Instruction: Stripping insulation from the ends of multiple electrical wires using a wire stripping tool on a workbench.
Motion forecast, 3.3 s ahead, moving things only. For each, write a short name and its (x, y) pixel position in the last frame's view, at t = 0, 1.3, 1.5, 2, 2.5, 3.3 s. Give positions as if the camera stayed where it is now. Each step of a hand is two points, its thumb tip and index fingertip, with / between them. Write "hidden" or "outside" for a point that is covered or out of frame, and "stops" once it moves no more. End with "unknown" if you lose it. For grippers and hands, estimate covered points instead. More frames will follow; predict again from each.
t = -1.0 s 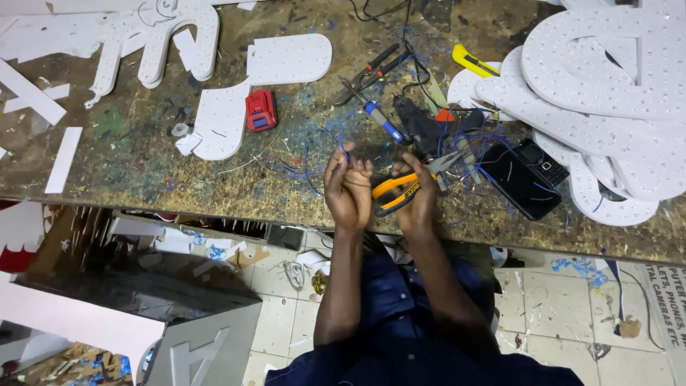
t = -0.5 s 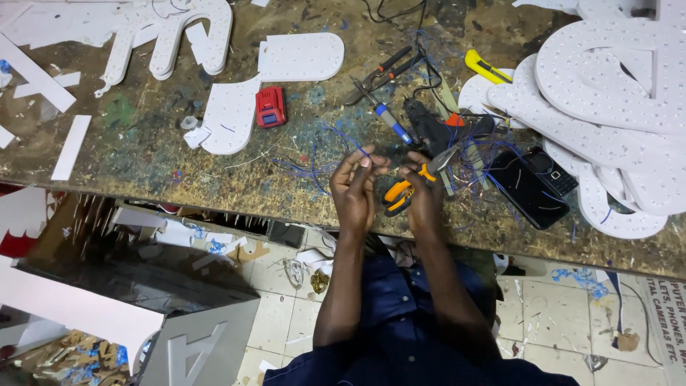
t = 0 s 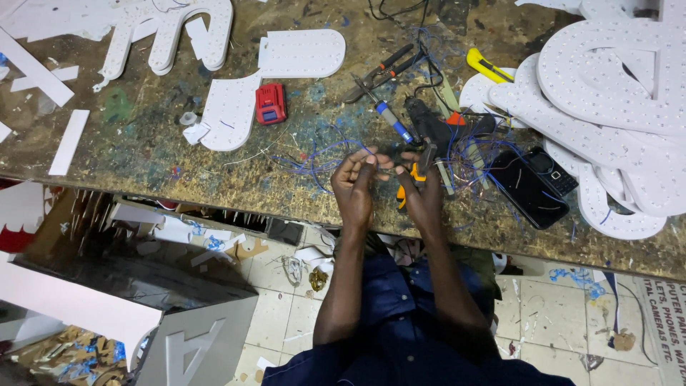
orange-handled pliers: (417, 175) (432, 177) (436, 178) (438, 178) (437, 177) (431, 177)
short blue wire: (362, 149) (413, 164) (420, 159) (432, 145) (432, 144) (414, 158)
left hand: (372, 158)/(374, 148) (406, 177)/(409, 169) (399, 176)/(406, 170) (377, 170)/(385, 165) (382, 170)/(387, 165) (405, 176)/(405, 170)
right hand: (401, 164)/(404, 152) (414, 165)/(419, 153) (421, 163)/(427, 154) (427, 162)/(435, 160) (426, 161)/(436, 160) (413, 165)/(422, 161)

